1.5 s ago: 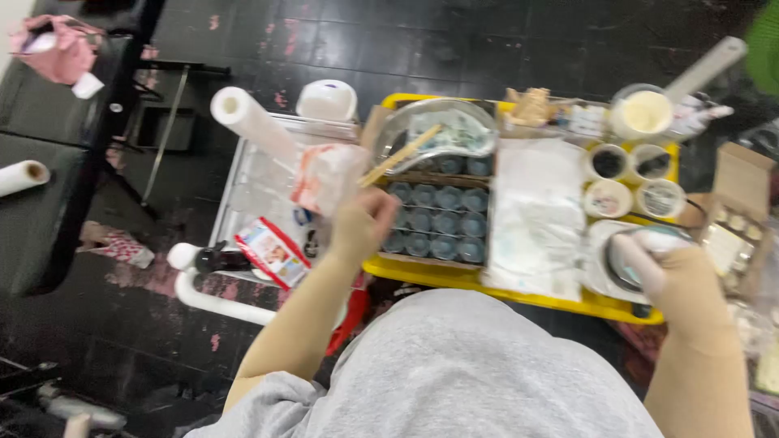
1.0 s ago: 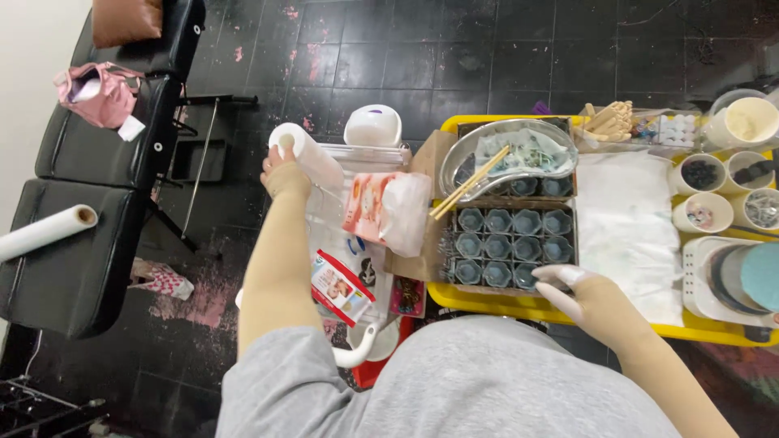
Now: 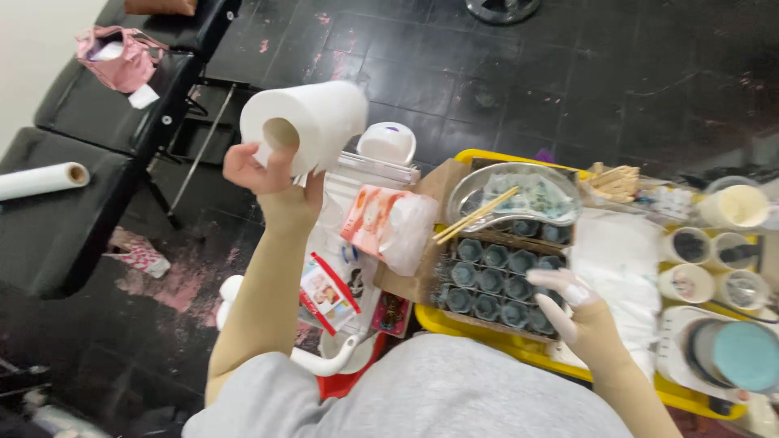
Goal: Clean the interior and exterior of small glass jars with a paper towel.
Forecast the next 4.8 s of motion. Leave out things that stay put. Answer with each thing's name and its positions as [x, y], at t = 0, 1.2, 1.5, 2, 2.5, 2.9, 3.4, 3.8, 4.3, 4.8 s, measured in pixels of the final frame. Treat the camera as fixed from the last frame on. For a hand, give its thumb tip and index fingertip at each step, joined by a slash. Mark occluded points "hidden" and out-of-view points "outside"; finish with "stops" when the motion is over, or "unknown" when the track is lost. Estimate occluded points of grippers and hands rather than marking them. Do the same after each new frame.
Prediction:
paper towel roll: [304, 124] [677, 338] [594, 283] [596, 315] [596, 315] [569, 297] [585, 319] [604, 333] [572, 297] [421, 224]
paper towel sheet: hidden [691, 314] [666, 306] [641, 348] [712, 402] [673, 377] [697, 400] [667, 401] [656, 372] [679, 356]
left hand: [313, 164]/[294, 142] [567, 260]/[606, 232] [557, 174]/[623, 189] [567, 226]/[621, 228] [603, 234]/[617, 244] [564, 246]/[591, 234] [579, 254]/[607, 238] [595, 280]/[614, 248] [537, 261]/[551, 202] [433, 209]/[434, 161]
right hand: [540, 300]/[533, 282] [760, 271]/[720, 260] outside/[716, 229] [753, 372]/[724, 335] [688, 318]/[669, 259] [645, 295]/[629, 282] [656, 287]/[634, 275] [638, 286]/[616, 293] [710, 305]/[688, 307] outside/[774, 312]

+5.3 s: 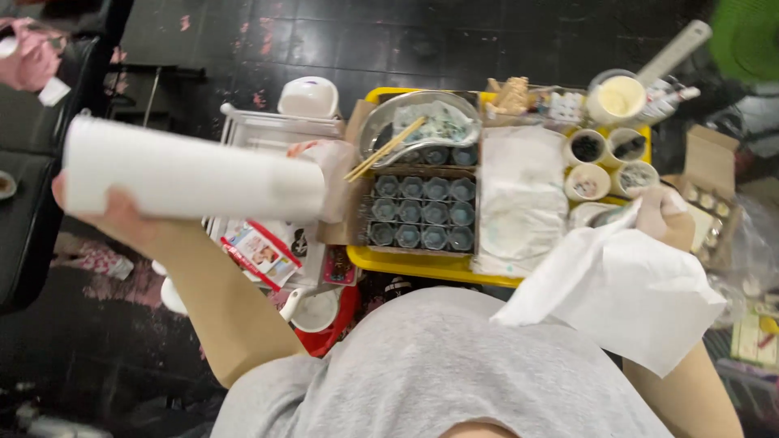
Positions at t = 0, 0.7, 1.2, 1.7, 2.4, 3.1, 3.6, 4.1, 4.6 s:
paper towel roll: [195, 176] [240, 95] [260, 120] [253, 130] stops
paper towel sheet: [621, 292] [584, 280] [572, 269] [555, 259] [566, 267] [536, 236] [526, 255] [526, 263] [530, 260]
steel kidney tray: [420, 124] [420, 124] [420, 124] [420, 124] [420, 124] [420, 124] [425, 120] [428, 113] [408, 99]
left hand: [100, 201]/[99, 157] [259, 99]/[208, 70] [265, 107]/[239, 106] [309, 111]/[263, 89] [551, 248]/[553, 220] [486, 214]/[490, 209] [459, 187]/[452, 148] [433, 155]/[449, 80] [426, 137]/[400, 62]
right hand: [667, 194]/[645, 204] [611, 195]/[598, 204] [589, 201]/[577, 211] [550, 163]/[538, 176] [629, 175]/[607, 181] [590, 215]/[566, 208] [571, 240]/[561, 241] [575, 252]/[566, 245] [580, 248]/[566, 245]

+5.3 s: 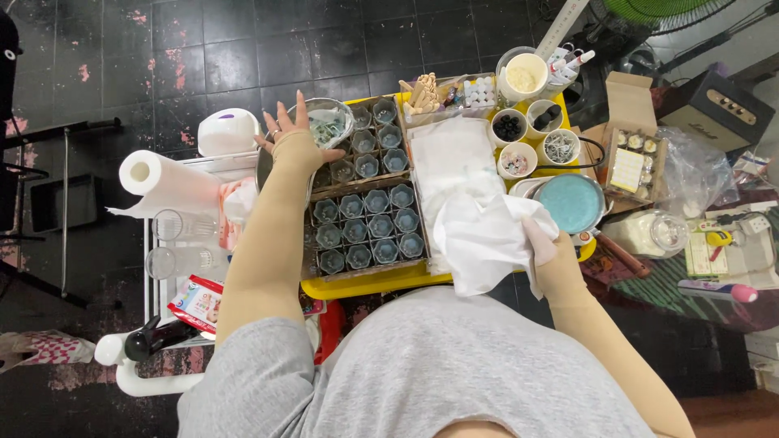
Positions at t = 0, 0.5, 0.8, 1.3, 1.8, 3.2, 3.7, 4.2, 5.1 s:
paper towel sheet: [487, 240] [494, 241] [498, 242] [504, 242] [497, 230] [559, 255] stops
small hexagonal glass jar: [385, 113] hidden hidden hidden [412, 164] [513, 200] [552, 211] [549, 212] [527, 206]
left hand: [343, 160]/[299, 91] [393, 131]/[368, 110] [403, 131]/[376, 112] [403, 125]/[378, 107] [393, 159]/[414, 153] [512, 206]/[500, 186] [552, 211]/[531, 197] [547, 207]/[529, 199] [521, 194]/[515, 202]
right hand: [527, 222]/[516, 219] [529, 221]/[516, 218] [531, 226]/[524, 224] [534, 229]/[520, 223] [524, 212]/[509, 202] [557, 263]/[548, 240] [539, 253]/[581, 205] [552, 244]/[570, 206] [536, 263]/[577, 229]

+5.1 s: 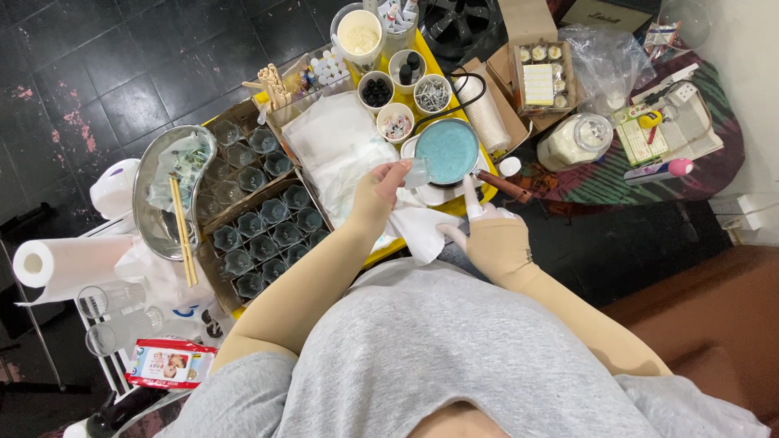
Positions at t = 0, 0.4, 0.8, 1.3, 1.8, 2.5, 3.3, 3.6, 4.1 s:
paper towel sheet: [420, 227] [420, 227] [420, 227] [420, 227] [420, 227] [420, 227] [420, 227] [420, 227] [411, 244]
small hexagonal glass jar: [413, 173] [396, 178] [391, 177] [392, 178] [391, 176] [393, 177] [398, 186] stops
left hand: [404, 163]/[411, 170] [384, 170]/[392, 175] [377, 170]/[385, 175] [378, 170]/[384, 174] [376, 169]/[382, 173] [379, 169]/[385, 173] [383, 176]/[389, 183] [390, 180]/[395, 185] [390, 186]/[397, 175]
right hand: [440, 227]/[470, 179] [468, 198]/[479, 192] [464, 201]/[481, 192] [463, 200]/[483, 188] [487, 214]/[506, 201] [482, 187]/[500, 169] [529, 152]/[524, 152] [529, 156]/[538, 138] [475, 208]/[470, 224]

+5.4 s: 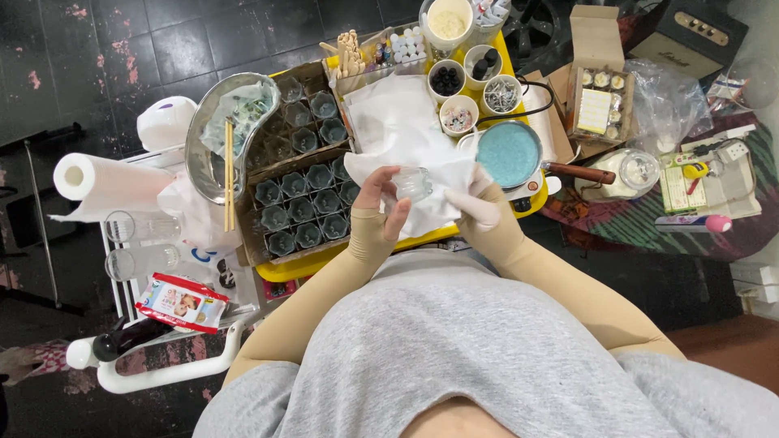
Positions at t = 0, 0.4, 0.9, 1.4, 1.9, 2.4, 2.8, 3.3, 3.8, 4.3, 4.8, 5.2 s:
paper towel sheet: [426, 180] [428, 154] [422, 167] [431, 150] [420, 157] [406, 176] [428, 185] [429, 183] [400, 195] [415, 205] [409, 198] [419, 193]
small hexagonal glass jar: [413, 185] [409, 179] [400, 168] [400, 177] [395, 174] [384, 167] [367, 181] [390, 176] [390, 188] [397, 184] [394, 179] [391, 174]
left hand: [411, 201]/[398, 173] [415, 198]/[396, 171] [407, 191]/[393, 165] [390, 185]/[384, 161] [389, 183]/[384, 162] [393, 184]/[371, 159] [351, 163]/[378, 167] [373, 175]/[377, 161] [402, 200]/[399, 175] [405, 210]/[399, 174] [421, 216]/[400, 184] [393, 190]/[367, 156]
right hand: [448, 197]/[440, 186] [443, 182]/[451, 175] [442, 190]/[448, 185] [464, 153]/[432, 140] [423, 205]/[411, 194] [427, 217]/[414, 199] [476, 191]/[462, 167] [443, 207]/[436, 177] [417, 195]/[406, 181] [418, 201]/[411, 184] [419, 164]/[408, 179] [423, 198]/[421, 187]

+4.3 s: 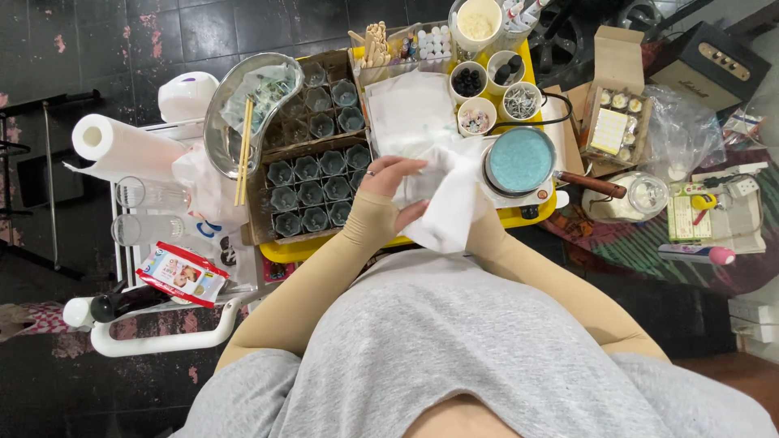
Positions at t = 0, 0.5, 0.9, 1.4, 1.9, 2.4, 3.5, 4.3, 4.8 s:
paper towel sheet: [447, 197] [439, 191] [451, 188] [453, 200] [455, 200] [453, 200] [470, 207] stops
small hexagonal glass jar: [420, 180] [417, 174] [415, 169] [421, 181] [411, 178] [421, 195] hidden [377, 94] [377, 94]
small hexagonal glass jar: [344, 94] [344, 94] [344, 94] [344, 94] [344, 94] [344, 94] [344, 94] [347, 78] [346, 79]
left hand: [424, 207]/[423, 170] [439, 215]/[424, 180] [415, 185]/[392, 149] [426, 198]/[385, 162] [410, 187]/[388, 160] [434, 216]/[402, 172] [397, 104]/[390, 75] [361, 101]/[330, 89] [360, 108]/[332, 89]
right hand: [438, 199]/[433, 181] [443, 162]/[429, 177] [443, 197]/[441, 186] [444, 197]/[450, 184] [451, 222]/[446, 195] [454, 178]/[435, 174] [484, 190]/[465, 190] [480, 193]/[462, 198] [477, 196]/[457, 200]

